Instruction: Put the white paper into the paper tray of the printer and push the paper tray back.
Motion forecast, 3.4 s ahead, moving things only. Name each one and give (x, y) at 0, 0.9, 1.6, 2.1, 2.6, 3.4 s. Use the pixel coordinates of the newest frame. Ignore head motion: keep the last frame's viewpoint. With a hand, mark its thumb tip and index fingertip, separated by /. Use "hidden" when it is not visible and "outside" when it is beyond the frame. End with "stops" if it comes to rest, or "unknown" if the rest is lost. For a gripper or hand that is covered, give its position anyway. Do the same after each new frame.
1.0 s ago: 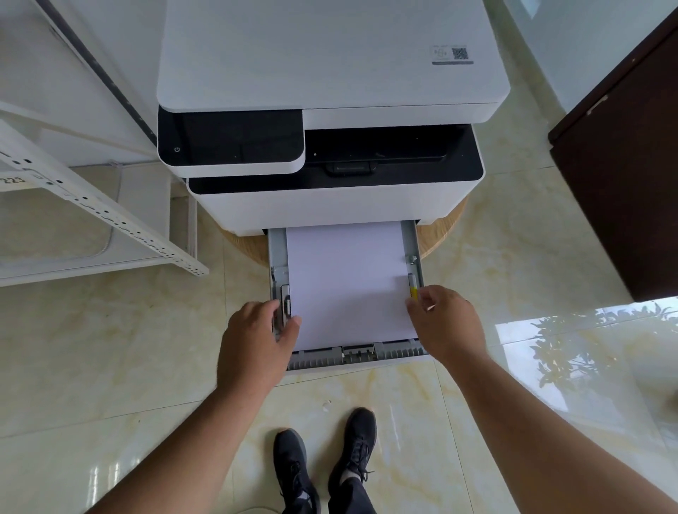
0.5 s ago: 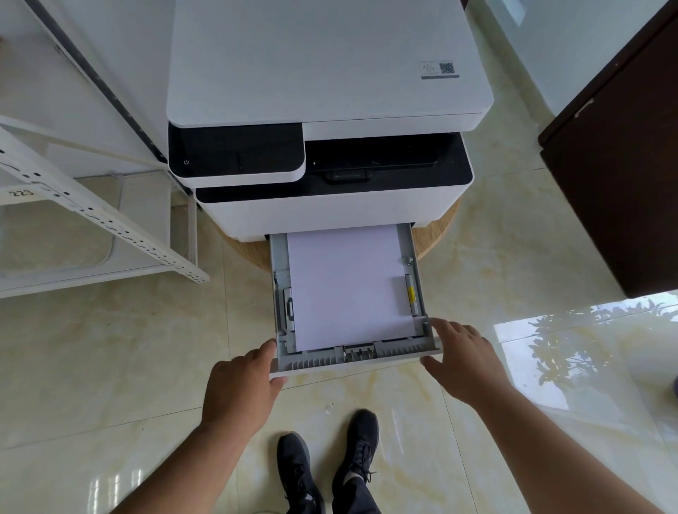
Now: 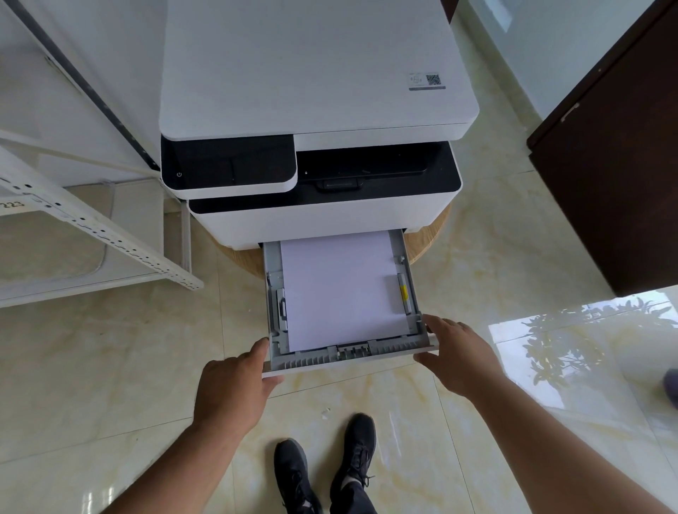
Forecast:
printer paper tray: (344, 304) (340, 280) (336, 261) (334, 251) (332, 250) (330, 243)
white paper stack: (343, 290) (340, 270) (337, 251) (333, 239) (332, 238) hidden
left hand: (284, 370)/(266, 333) (271, 337)/(259, 305) (261, 291)/(221, 252) (262, 266)/(222, 226) (263, 264)/(228, 234) (261, 254)/(224, 239)
right hand: (413, 351)/(418, 318) (410, 308)/(415, 279) (403, 270)/(428, 230) (406, 249)/(435, 215) (406, 250)/(430, 218) (405, 241)/(431, 217)

